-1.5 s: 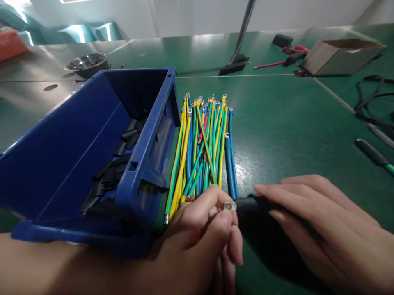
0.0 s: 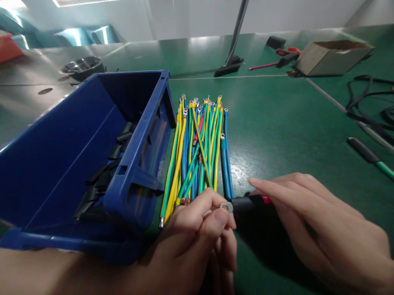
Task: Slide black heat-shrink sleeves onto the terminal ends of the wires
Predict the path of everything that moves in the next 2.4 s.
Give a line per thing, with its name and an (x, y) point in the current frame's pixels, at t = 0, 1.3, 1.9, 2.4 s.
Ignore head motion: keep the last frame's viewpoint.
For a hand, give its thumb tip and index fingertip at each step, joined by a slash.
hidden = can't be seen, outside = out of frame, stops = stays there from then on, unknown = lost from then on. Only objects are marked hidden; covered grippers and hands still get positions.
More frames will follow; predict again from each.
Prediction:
red wire with black sleeve: (259, 202) (255, 203) (252, 202) (255, 211)
left hand: (236, 202)/(238, 232) (229, 199)/(235, 225) (226, 198)/(232, 222) (224, 205)/(230, 232)
right hand: (280, 196)/(249, 187) (259, 203)/(246, 192) (270, 201)/(248, 195) (268, 207)/(260, 213)

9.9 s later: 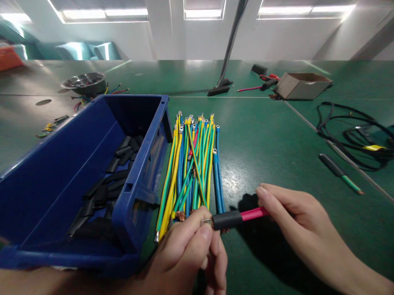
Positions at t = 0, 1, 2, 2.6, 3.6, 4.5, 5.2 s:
red wire with black sleeve: (243, 216) (236, 202) (238, 203) (254, 161) (239, 170) (246, 166) (246, 169)
left hand: (216, 223)/(216, 262) (204, 206)/(209, 236) (215, 208)/(216, 243) (232, 281)/(244, 272) (224, 292)/(248, 276) (230, 282)/(246, 277) (235, 276)/(245, 273)
right hand: (252, 192)/(277, 224) (254, 194)/(256, 207) (240, 201)/(242, 204) (270, 168)/(265, 166) (244, 199)/(236, 180) (256, 189)/(244, 171) (250, 192)/(244, 181)

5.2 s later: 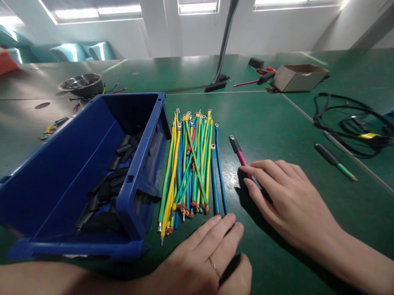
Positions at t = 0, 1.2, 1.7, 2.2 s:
red wire with black sleeve: (243, 161) (263, 162) stops
right hand: (247, 182)/(242, 173) (261, 164)/(260, 164) (258, 164)/(256, 162) (257, 165)/(272, 173)

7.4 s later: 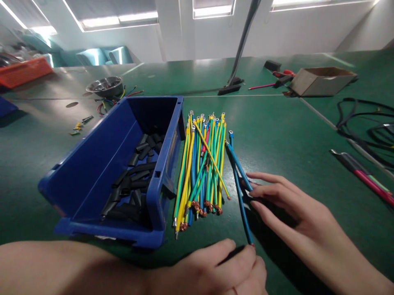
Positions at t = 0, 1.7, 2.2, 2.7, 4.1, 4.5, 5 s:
short blue wire with ring terminal: (240, 168) (248, 159) (249, 157) (260, 164) (263, 179) (267, 181) (272, 177)
long blue wire with ring terminal: (238, 187) (229, 167) stops
left hand: (257, 290)/(258, 280) (239, 258)/(250, 249) (243, 259)/(253, 246) (257, 280)/(254, 247) (258, 284)/(255, 246) (258, 283)/(254, 246) (257, 285)/(255, 249)
right hand: (256, 202)/(250, 197) (260, 177)/(254, 164) (260, 176)/(247, 163) (258, 180)/(250, 161) (257, 179)/(243, 163) (257, 187)/(254, 173) (276, 167)/(256, 167)

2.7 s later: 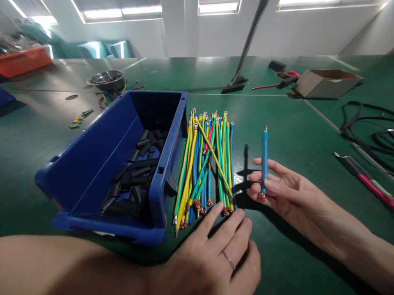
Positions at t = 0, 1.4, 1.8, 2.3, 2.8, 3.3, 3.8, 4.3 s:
short blue wire with ring terminal: (265, 164) (267, 180) (271, 181) (277, 177) (347, 189) (261, 194) (257, 195) (249, 195)
right hand: (262, 180)/(254, 161) (262, 180)/(247, 162) (261, 187)/(257, 173) (282, 167)/(260, 167) (321, 191)/(285, 181) (257, 199)/(273, 214) (256, 199)/(269, 211) (247, 198)/(254, 202)

